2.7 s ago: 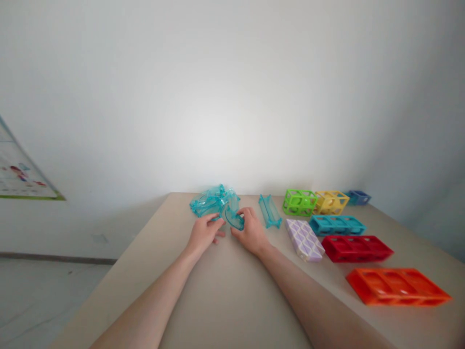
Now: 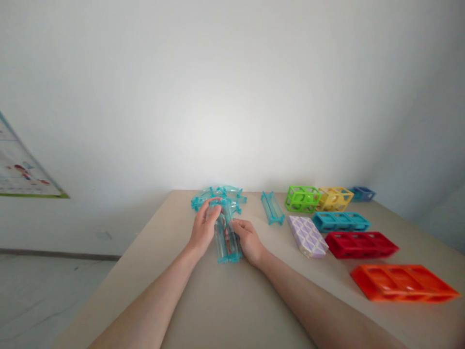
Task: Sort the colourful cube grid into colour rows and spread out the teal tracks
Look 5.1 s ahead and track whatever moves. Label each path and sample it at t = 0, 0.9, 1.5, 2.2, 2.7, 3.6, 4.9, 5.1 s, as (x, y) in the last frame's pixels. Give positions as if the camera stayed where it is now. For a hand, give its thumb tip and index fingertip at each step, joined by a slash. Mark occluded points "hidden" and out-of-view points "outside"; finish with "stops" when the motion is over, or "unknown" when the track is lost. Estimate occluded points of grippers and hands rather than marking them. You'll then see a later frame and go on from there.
stacked straight teal tracks: (227, 236) (227, 240) (230, 242) (277, 264) (293, 262) (293, 256) stops
curved teal track: hidden hidden hidden hidden hidden (200, 204) (199, 193) (212, 200)
left hand: (219, 205)/(220, 199) (220, 206)/(219, 206) (222, 207)/(220, 206) (239, 224)/(241, 226) (238, 224)/(239, 229) (204, 211)/(205, 204) (197, 201)/(194, 203) (210, 209)/(210, 212)
right hand: (230, 219)/(229, 234) (227, 221)/(228, 237) (225, 231)/(228, 213) (270, 238)/(266, 231) (287, 234)/(283, 231) (218, 234)/(223, 221) (234, 219)/(234, 207) (237, 222)/(238, 205)

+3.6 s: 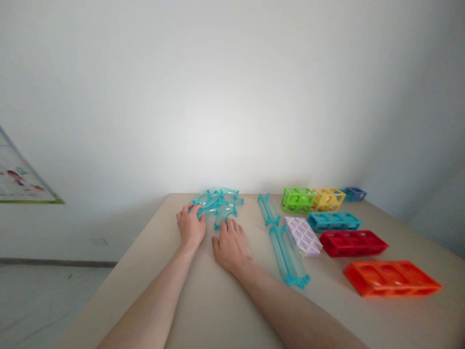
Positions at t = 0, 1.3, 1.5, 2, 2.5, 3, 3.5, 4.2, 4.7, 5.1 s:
curved teal track: (225, 214) (228, 213) (233, 212) (220, 231) (225, 232) (232, 221) (224, 223) (222, 220) (219, 229) (223, 223)
curved teal track: (198, 207) (197, 195) (210, 203) (218, 204) (237, 212) (235, 209) (223, 218) (220, 216) (219, 224) (223, 219)
left hand: (202, 214)/(203, 206) (195, 204)/(192, 206) (208, 212)/(207, 214) (207, 210)/(209, 217) (204, 209)/(201, 212) (223, 214)/(216, 222) (211, 205)/(210, 215) (206, 203)/(204, 210) (206, 204)/(205, 213) (210, 205)/(208, 207)
right hand: (216, 236)/(221, 223) (231, 220)/(231, 208) (235, 223)/(236, 207) (229, 216)/(226, 219) (234, 215)/(228, 217) (233, 217)/(230, 210) (220, 228)/(217, 210) (230, 221)/(220, 217) (221, 234)/(209, 220) (227, 237)/(217, 215)

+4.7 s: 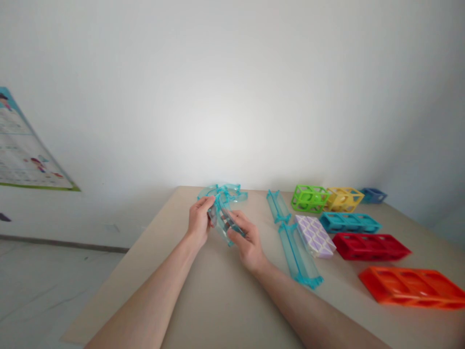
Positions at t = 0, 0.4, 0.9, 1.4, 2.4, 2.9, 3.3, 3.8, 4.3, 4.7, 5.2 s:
stacked straight teal tracks: (299, 255) (299, 255) (299, 255) (299, 255) (299, 255) (307, 263) (318, 277) (330, 280) stops
curved teal track: (227, 223) (232, 218) (252, 213) (255, 207) (260, 208) stops
curved teal track: (229, 218) (232, 214) (251, 210) (255, 204) (260, 204) stops
curved teal track: hidden hidden (237, 194) (237, 194) (237, 194) (237, 194) (237, 194) (237, 194) (237, 194) (237, 194) (225, 191)
curved teal track: hidden hidden (200, 215) (200, 215) (200, 215) (200, 215) (200, 215) (200, 215) (201, 205) (206, 205) (206, 205)
left hand: (215, 198)/(214, 207) (219, 199)/(217, 201) (238, 217)/(233, 209) (238, 222)/(240, 218) (226, 216)/(229, 214) (227, 217)/(231, 215) (228, 217)/(231, 214) (227, 215)/(231, 214) (207, 209)/(201, 198) (230, 208)/(237, 196) (214, 196)/(217, 194)
right hand: (230, 228)/(219, 214) (235, 231)/(227, 209) (236, 233)/(237, 204) (241, 224)/(254, 208) (262, 237)/(261, 210) (344, 281)/(313, 268) (344, 282)/(319, 280) (350, 309)/(311, 263) (222, 262)/(217, 254) (226, 251)/(217, 250) (228, 247)/(219, 243)

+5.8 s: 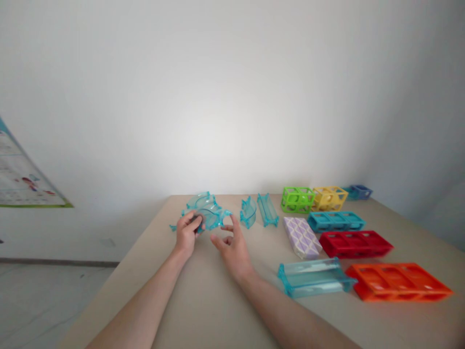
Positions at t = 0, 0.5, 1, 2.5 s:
curved teal track: (211, 217) (221, 240) hidden hidden
curved teal track: (179, 224) (191, 221) (214, 247) hidden
left hand: (202, 217)/(202, 220) (197, 211)/(197, 214) (220, 237)/(217, 240) unknown
right hand: (215, 235)/(230, 215) (219, 228)/(221, 232) unknown

